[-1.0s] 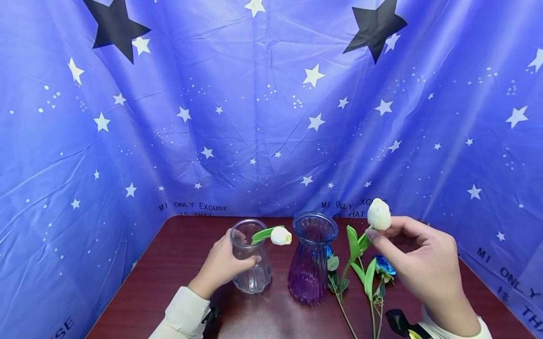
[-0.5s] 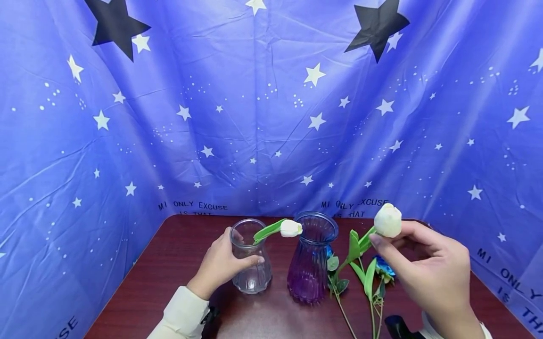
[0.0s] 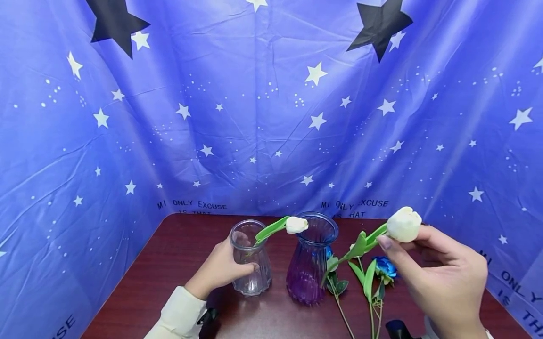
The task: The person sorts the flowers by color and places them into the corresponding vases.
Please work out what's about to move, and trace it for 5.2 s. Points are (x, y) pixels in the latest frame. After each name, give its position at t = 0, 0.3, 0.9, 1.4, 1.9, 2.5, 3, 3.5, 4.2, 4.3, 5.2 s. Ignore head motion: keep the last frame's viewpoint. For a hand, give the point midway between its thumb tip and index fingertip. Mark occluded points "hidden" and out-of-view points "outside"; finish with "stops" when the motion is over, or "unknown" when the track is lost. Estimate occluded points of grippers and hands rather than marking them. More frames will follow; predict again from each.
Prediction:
white tulip: (368, 242) (367, 241) (367, 237) (364, 235) (354, 233) (340, 235) (325, 237) (310, 242) (298, 245) (296, 245) (292, 244)
right hand: (400, 239) (402, 239) (405, 236) (402, 236) (391, 239) (376, 237) (359, 235) (342, 240) (328, 247) (326, 248) (318, 250)

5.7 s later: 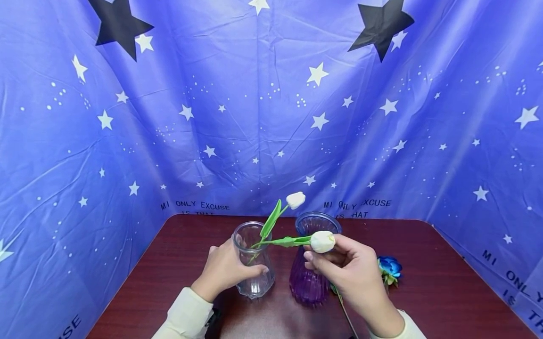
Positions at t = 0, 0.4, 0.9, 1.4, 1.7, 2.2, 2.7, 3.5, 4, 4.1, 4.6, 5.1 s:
white tulip: (291, 242) (292, 241) (291, 241) (285, 238) (281, 236) (274, 237) (270, 237) stops
right hand: (318, 250) (323, 246) (323, 244) (312, 237) (306, 234) (292, 237) (285, 237) (281, 232) (284, 235) (287, 236) (303, 236) (312, 238)

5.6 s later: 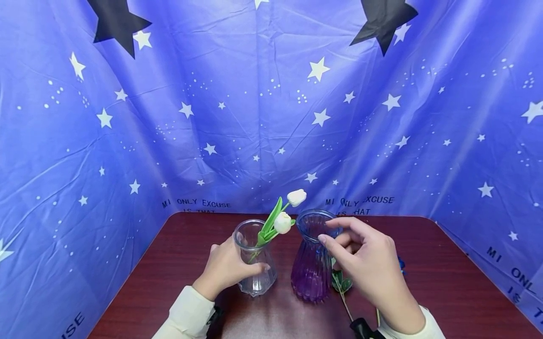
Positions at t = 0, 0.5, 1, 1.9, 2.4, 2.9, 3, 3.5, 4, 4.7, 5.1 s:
right hand: (330, 232) (349, 225) (357, 225) (365, 229) (363, 236) (362, 240) (362, 241) (365, 247) (367, 251) (371, 255) (372, 259)

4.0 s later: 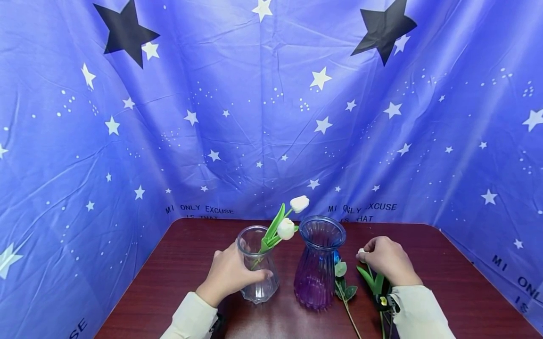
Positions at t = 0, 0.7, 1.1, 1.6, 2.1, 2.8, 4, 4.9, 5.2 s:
white tulip: (376, 292) (376, 292) (376, 292) (374, 289) (373, 288) (371, 287) (369, 277) (371, 267) (371, 264)
right hand: (370, 257) (375, 261) (376, 265) (373, 270) (372, 274) (373, 269) (370, 250) (373, 234) (375, 230)

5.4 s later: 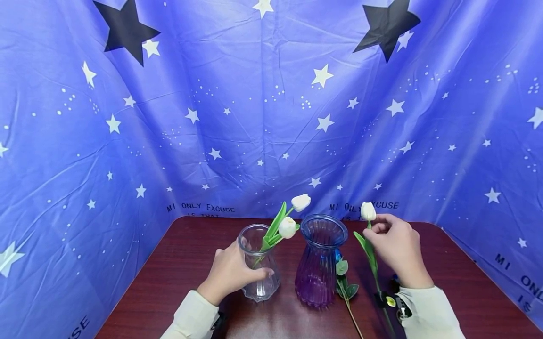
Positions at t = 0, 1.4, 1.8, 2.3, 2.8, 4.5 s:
white tulip: (372, 261) (372, 252) (373, 251) (376, 251) (371, 251) (370, 233)
right hand: (378, 227) (386, 218) (391, 218) (398, 215) (405, 212) (426, 227)

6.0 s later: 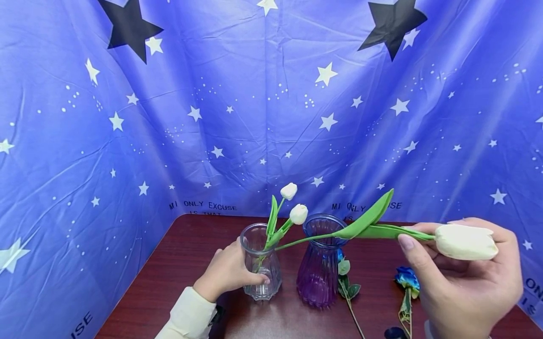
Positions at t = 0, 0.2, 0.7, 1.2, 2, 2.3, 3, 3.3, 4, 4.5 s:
white tulip: (373, 231) (370, 231) (354, 232) (332, 226) (303, 231) (297, 234) (287, 237) (285, 238) (279, 242) (274, 242)
right hand: (438, 234) (434, 237) (412, 236) (385, 224) (345, 225) (336, 228) (319, 233) (314, 235) (303, 239) (296, 239)

